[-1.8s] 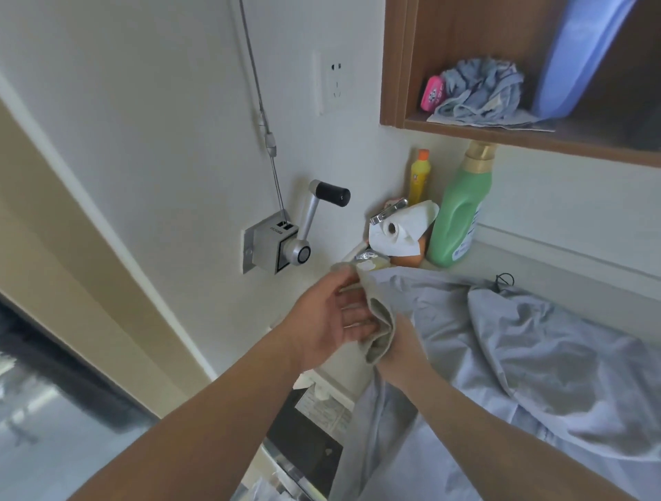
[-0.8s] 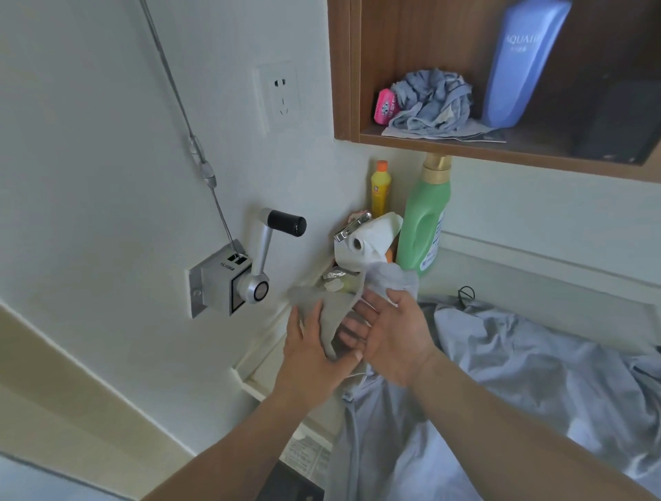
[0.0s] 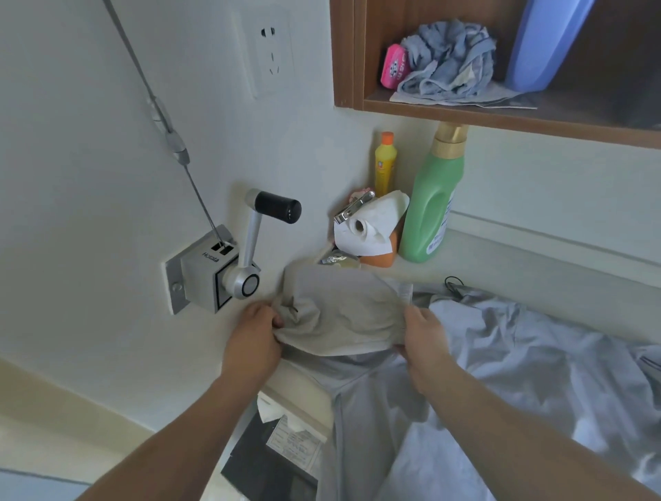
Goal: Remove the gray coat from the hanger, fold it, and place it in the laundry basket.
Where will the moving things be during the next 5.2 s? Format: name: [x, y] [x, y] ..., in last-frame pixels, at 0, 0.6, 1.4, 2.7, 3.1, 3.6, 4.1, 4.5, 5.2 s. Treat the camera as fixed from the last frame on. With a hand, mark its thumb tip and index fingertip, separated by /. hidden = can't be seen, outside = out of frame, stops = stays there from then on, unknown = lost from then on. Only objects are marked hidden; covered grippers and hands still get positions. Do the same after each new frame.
gray hooded coat: [496, 398] [499, 395] [399, 382] [475, 425] [489, 451] [489, 464] outside outside outside
left hand: [267, 343]/[277, 327] [271, 309]/[282, 296] [273, 304]/[284, 287] [306, 301]/[313, 290] [300, 293]/[304, 291] [306, 273]/[312, 281] [473, 404]/[492, 412] outside [351, 435]/[355, 394]
right hand: [407, 311]/[397, 317] [393, 351]/[381, 359] [334, 251]/[335, 257] [367, 360]/[358, 360] [362, 360]/[371, 335] [363, 385]/[360, 374] [485, 379]/[464, 361] [507, 410]/[497, 416] [389, 410]/[402, 375]

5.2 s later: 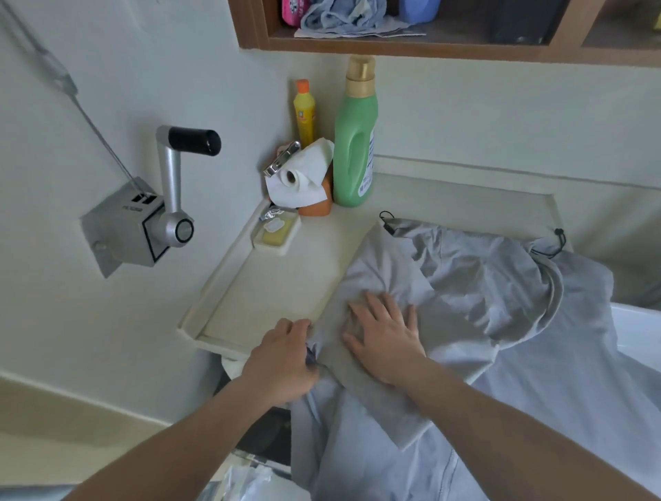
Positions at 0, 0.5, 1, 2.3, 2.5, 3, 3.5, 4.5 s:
gray hooded coat: [475, 377] [451, 381] [456, 388] [442, 417] [423, 453] [421, 434] [427, 416] [510, 445]
left hand: [313, 360]/[311, 327] [280, 323]/[289, 312] [287, 428]/[296, 431] [273, 452]/[267, 457] [228, 453]/[225, 447] outside outside [598, 410]/[596, 377]
right hand: [343, 331]/[350, 301] [318, 338]/[325, 306] [330, 359]/[333, 327] [330, 370]/[336, 333] [332, 372]/[335, 333] [328, 378]/[334, 332] [327, 377]/[334, 332] outside

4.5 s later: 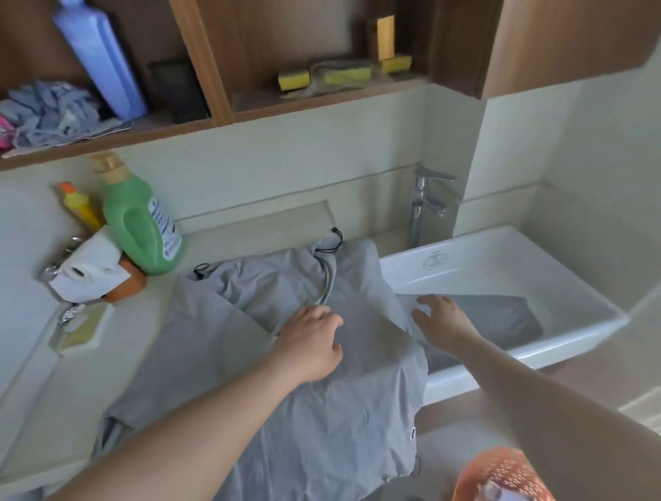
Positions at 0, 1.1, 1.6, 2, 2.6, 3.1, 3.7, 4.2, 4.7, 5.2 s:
gray hooded coat: [299, 398] [322, 317] [336, 286] [327, 303] [332, 355] [346, 354] [339, 372] [334, 358] [325, 374] [328, 340]
left hand: [342, 338]/[341, 315] [417, 319]/[413, 320] [437, 249]/[443, 273] [384, 269]/[379, 276] [361, 271]/[359, 275] [362, 268]/[353, 277] [369, 276]/[359, 273] [363, 266]/[358, 280] [367, 293]/[368, 288] [360, 273]/[367, 276]
right hand: [414, 311]/[419, 302] [522, 312]/[522, 315] [425, 286]/[415, 278] [454, 310]/[451, 307] [414, 304]/[410, 323] [438, 312]/[432, 315] [417, 316]/[419, 318] [454, 297]/[451, 304] [433, 314]/[441, 321] [451, 251]/[444, 248]

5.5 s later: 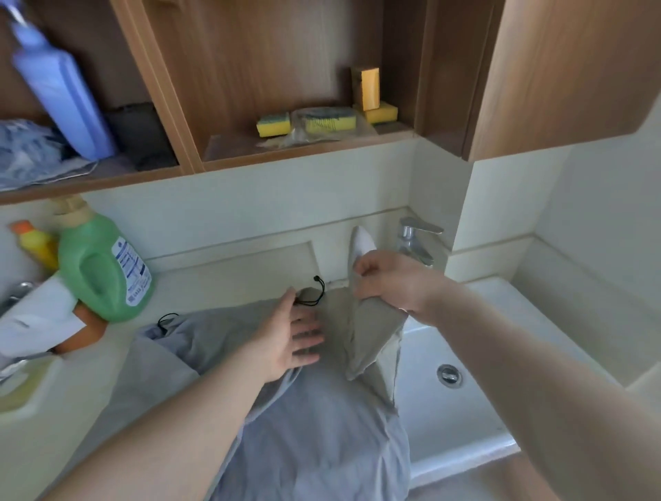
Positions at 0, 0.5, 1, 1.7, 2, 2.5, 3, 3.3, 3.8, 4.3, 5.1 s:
gray hooded coat: [274, 413] [228, 459] [223, 479] [226, 486] [222, 458] [231, 404] [232, 433] [231, 428] [230, 368] [227, 396] [229, 420]
left hand: [294, 288]/[317, 314] [233, 343]/[240, 361] [201, 405]/[205, 414] [243, 397]/[220, 371] [239, 374]/[220, 353] [240, 334]/[223, 318] [133, 343]/[110, 348] [133, 344]/[128, 353] [163, 304]/[145, 290] [218, 347]/[209, 329] outside
right hand: [355, 296]/[354, 284] [218, 422]/[239, 422] [285, 381]/[301, 346] [266, 390]/[281, 352] [261, 368]/[275, 334] [258, 329]/[272, 306] [297, 297]/[315, 293] [309, 304]/[312, 305] [283, 274]/[299, 263] [276, 353]/[291, 332] [382, 498]/[394, 493]

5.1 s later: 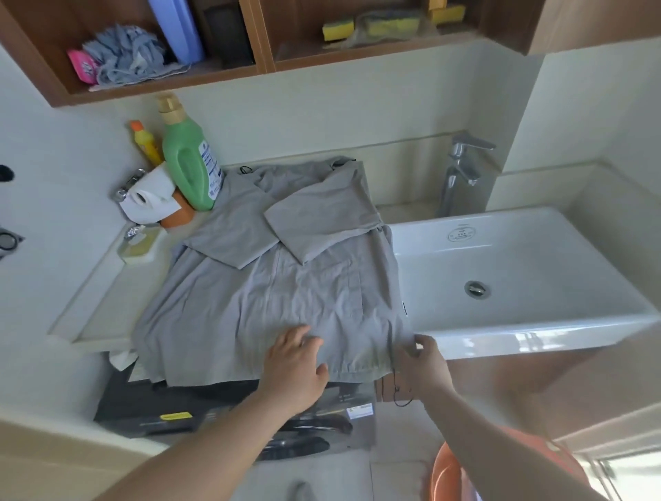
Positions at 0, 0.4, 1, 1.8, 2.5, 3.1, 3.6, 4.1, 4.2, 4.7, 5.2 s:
gray hooded coat: [284, 279] [288, 279] [261, 287] [257, 291] [262, 300] [258, 323] [242, 359] [230, 392] [236, 367] [259, 265] [279, 273]
left hand: [324, 360]/[320, 335] [274, 370]/[272, 376] [147, 396]/[146, 398] [149, 376]/[146, 373] [125, 390]/[115, 367] [92, 426]/[106, 417] [68, 406]/[62, 397] [2, 367]/[24, 360] [15, 321]/[40, 313] [133, 214]/[137, 215] [170, 219]/[164, 226]
right hand: [395, 343]/[406, 345] [420, 363]/[420, 372] [400, 363]/[399, 369] [404, 364]/[407, 369] [425, 375]/[430, 351] [419, 375]/[412, 375] [373, 341]/[383, 328] [391, 265]/[372, 292] [388, 238]/[364, 258] [385, 159]/[383, 164] [396, 186]/[401, 197]

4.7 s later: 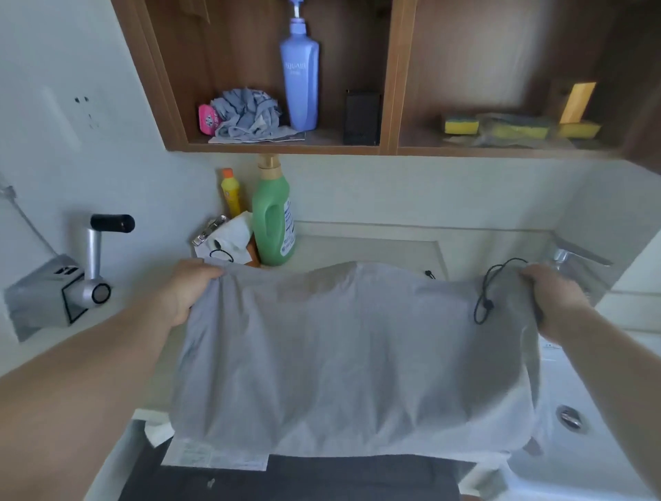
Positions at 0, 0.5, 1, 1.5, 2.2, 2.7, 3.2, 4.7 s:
gray hooded coat: [356, 362] [355, 360] [368, 370] [350, 350] [350, 350] [350, 350] [350, 350] [376, 352]
left hand: [225, 273]/[226, 274] [243, 273]/[235, 279] [295, 283]/[279, 274] [370, 338]/[361, 312] [252, 347]/[232, 329] [228, 358]/[209, 342] [375, 352]/[368, 330] [458, 420]/[455, 381]
right hand: [519, 269]/[518, 275] [499, 287]/[499, 298] [493, 281]/[493, 296] [368, 322]/[375, 307] [362, 338]/[370, 310] [336, 344]/[348, 321] [404, 343]/[411, 327] [518, 397]/[531, 428]

